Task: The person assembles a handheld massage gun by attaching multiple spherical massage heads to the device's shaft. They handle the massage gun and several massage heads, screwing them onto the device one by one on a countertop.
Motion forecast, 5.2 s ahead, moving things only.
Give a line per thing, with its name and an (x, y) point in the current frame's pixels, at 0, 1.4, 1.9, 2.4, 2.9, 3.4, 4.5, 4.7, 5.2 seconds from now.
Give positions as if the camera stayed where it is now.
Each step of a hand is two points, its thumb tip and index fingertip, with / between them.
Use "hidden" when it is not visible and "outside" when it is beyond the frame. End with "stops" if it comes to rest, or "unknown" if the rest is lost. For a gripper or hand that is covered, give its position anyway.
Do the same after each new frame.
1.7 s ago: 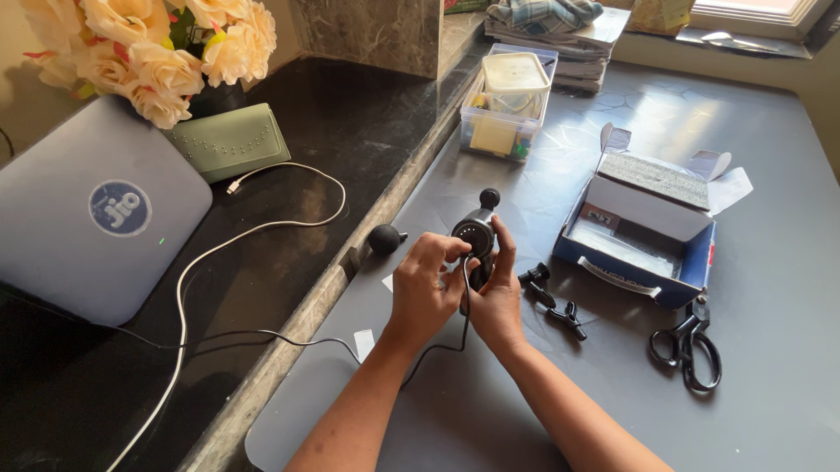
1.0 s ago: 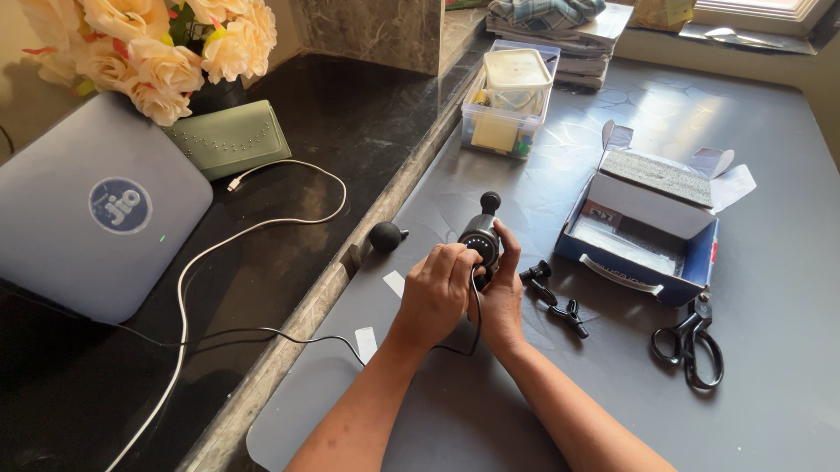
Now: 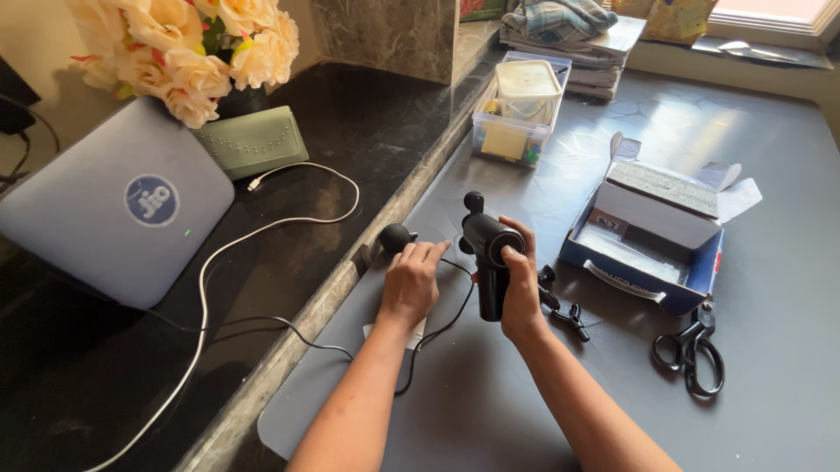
black massage gun: (491, 252) (494, 252) (445, 339) (438, 312) (438, 304) (457, 268) (449, 309) (434, 319) (433, 332)
black charging cable: (335, 347) (313, 342) stops
left hand: (427, 264)/(446, 243) (432, 266)/(435, 254) (448, 267)/(438, 262) (449, 269)/(440, 259) (449, 271)/(439, 258) (443, 262)/(436, 256) (441, 260)/(434, 258) (441, 263)/(435, 258) (432, 260)/(431, 258)
right hand: (506, 250)/(502, 219) (470, 268)/(501, 228) (475, 381)/(448, 360) (448, 338)/(449, 323) (445, 331)/(455, 325) (455, 298)/(467, 271) (461, 327)/(452, 315) (449, 346)/(448, 340) (455, 358)/(441, 339)

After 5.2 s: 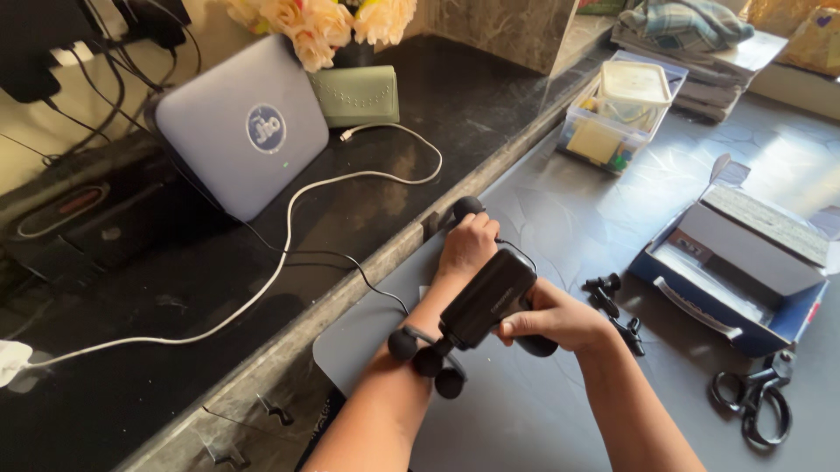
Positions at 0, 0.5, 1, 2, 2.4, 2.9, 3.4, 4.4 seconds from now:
black massage gun: (488, 302) (507, 286) (520, 275) (520, 274) (525, 265) (526, 262) (524, 264) (484, 295)
right hand: (505, 329)/(493, 310) (517, 310)/(507, 296) (522, 296)/(518, 293) (524, 297)/(516, 292) (526, 286)/(523, 284) (525, 282)/(525, 282) (526, 281)/(523, 280) (494, 320)/(486, 315)

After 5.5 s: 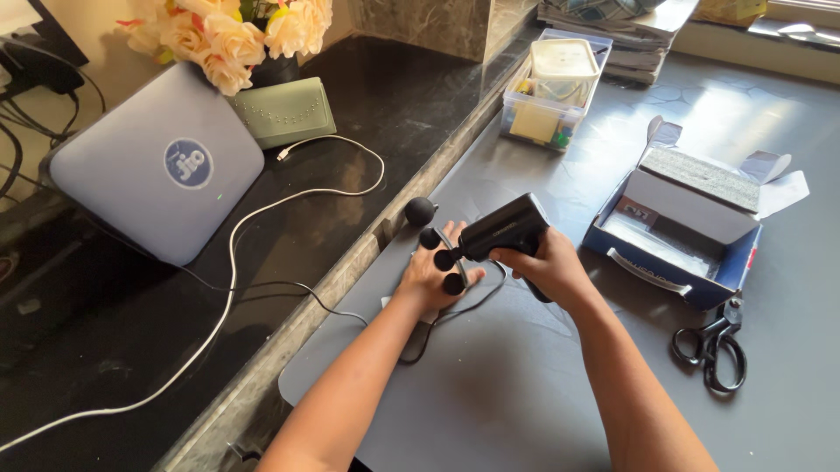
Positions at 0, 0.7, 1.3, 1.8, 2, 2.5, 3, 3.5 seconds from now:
black massage gun: (504, 229) (514, 230) (483, 238) (429, 252) (429, 245) (407, 257) (391, 278) (391, 308)
left hand: (485, 268)/(460, 224) (471, 272)/(472, 237) (475, 279)/(477, 242) (465, 287)/(456, 250) (462, 298)/(446, 259) (450, 293)/(430, 274) (443, 286)/(427, 249) (440, 302)/(432, 260)
right hand: (495, 257)/(507, 245) (505, 256)/(517, 245) (489, 270)/(522, 207) (451, 280)/(455, 240) (452, 275)/(453, 230) (428, 281)/(429, 242) (423, 285)/(392, 252) (434, 316)/(406, 285)

